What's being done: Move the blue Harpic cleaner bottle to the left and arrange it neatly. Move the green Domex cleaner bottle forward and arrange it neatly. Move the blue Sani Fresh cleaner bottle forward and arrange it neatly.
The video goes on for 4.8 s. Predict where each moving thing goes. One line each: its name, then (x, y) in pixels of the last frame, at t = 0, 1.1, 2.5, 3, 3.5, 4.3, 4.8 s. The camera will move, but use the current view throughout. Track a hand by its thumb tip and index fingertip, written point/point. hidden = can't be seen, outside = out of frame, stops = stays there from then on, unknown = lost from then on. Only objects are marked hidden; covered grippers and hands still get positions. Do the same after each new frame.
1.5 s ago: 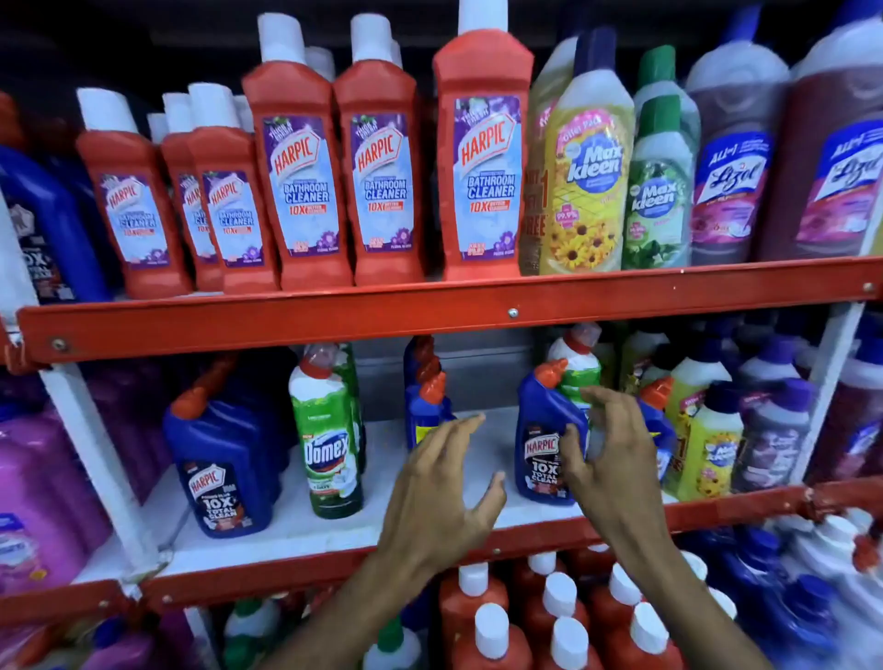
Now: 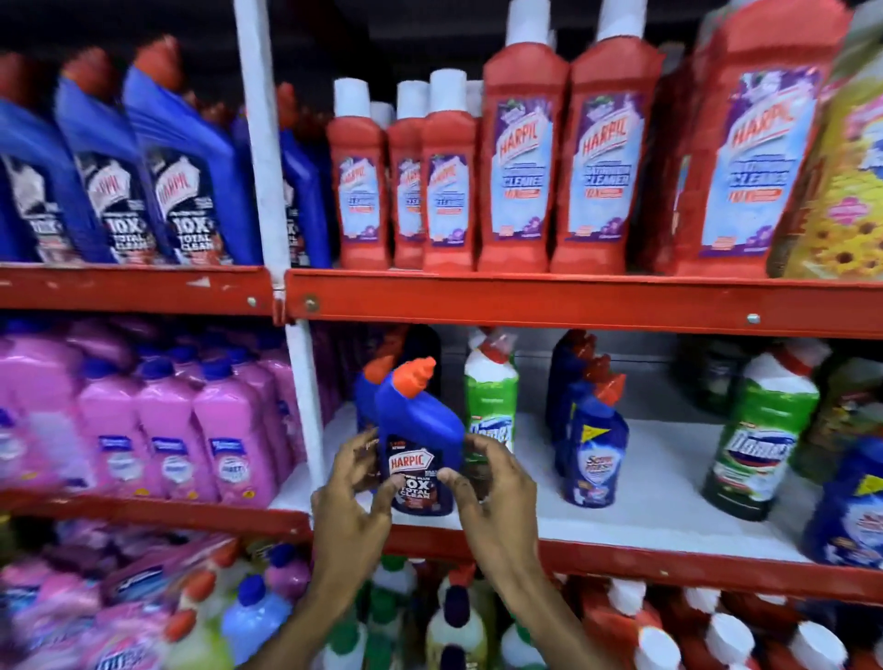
blue Harpic cleaner bottle: (418, 448) (381, 457) stops
green Domex cleaner bottle: (759, 437) (759, 437) (752, 447) (525, 435) (496, 430) (497, 444) (497, 444)
left hand: (398, 478)/(382, 430) (539, 512)/(529, 436) (738, 493)/(715, 454) (519, 483)/(492, 439) (495, 489)/(465, 440) (785, 567)/(794, 500) (823, 524)/(815, 501)
right hand: (441, 471)/(454, 442) (591, 507)/(615, 437) (777, 497)/(787, 463) (548, 476)/(555, 439) (528, 483)/(533, 443) outside (880, 533)/(877, 502)

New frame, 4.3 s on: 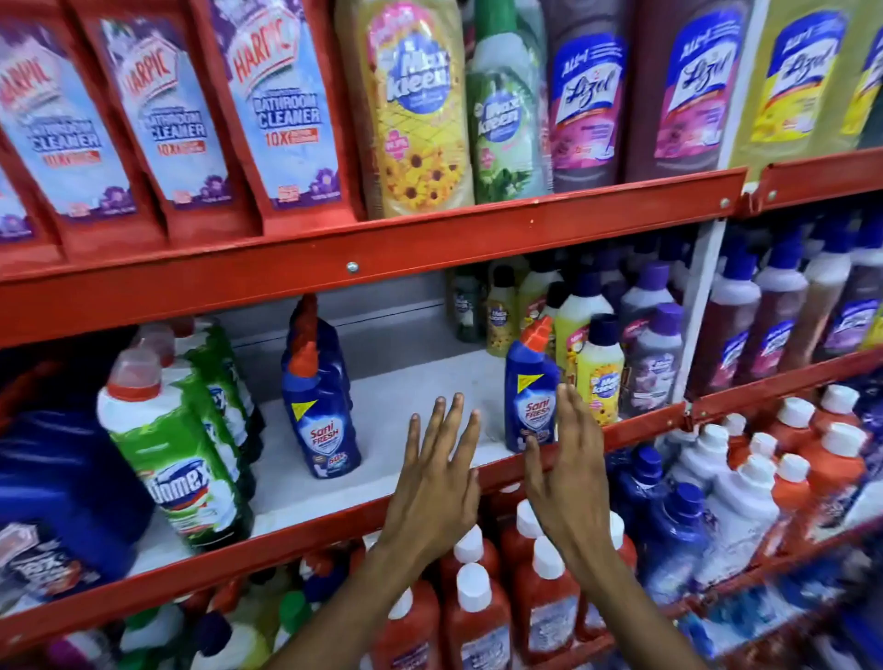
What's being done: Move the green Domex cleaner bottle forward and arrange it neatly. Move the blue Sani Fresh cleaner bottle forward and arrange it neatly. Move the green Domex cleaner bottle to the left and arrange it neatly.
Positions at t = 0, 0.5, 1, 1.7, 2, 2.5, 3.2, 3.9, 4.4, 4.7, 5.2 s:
blue Harpic cleaner bottle: (44, 532) (44, 532) (44, 532) (44, 532) (44, 532) (44, 532) (44, 532) (44, 532) (44, 532) (44, 532) (34, 515)
green Domex cleaner bottle: (174, 463) (174, 463) (174, 463) (174, 463) (174, 463) (174, 463) (189, 452) (182, 453) (176, 456) stops
blue Sani Fresh cleaner bottle: (531, 392) (517, 394) (338, 437) (318, 449) (323, 448) stops
left hand: (472, 474)/(475, 413) (501, 425)/(496, 407) (318, 469)/(313, 446) (291, 455)/(300, 441) (291, 458)/(303, 437) (297, 461)/(286, 437) (174, 519)/(125, 488) (182, 521)/(164, 482) (178, 521)/(159, 480) (70, 571)/(70, 539) (13, 577)/outside
right hand: (534, 438)/(560, 390) (536, 418)/(535, 393) (360, 460)/(359, 430) (351, 449)/(355, 422) (350, 444)/(347, 427) (363, 447)/(364, 418) (227, 512)/(241, 468) (215, 523)/(215, 471) (206, 521)/(206, 472) (217, 530)/(206, 505) (60, 571)/(74, 513)

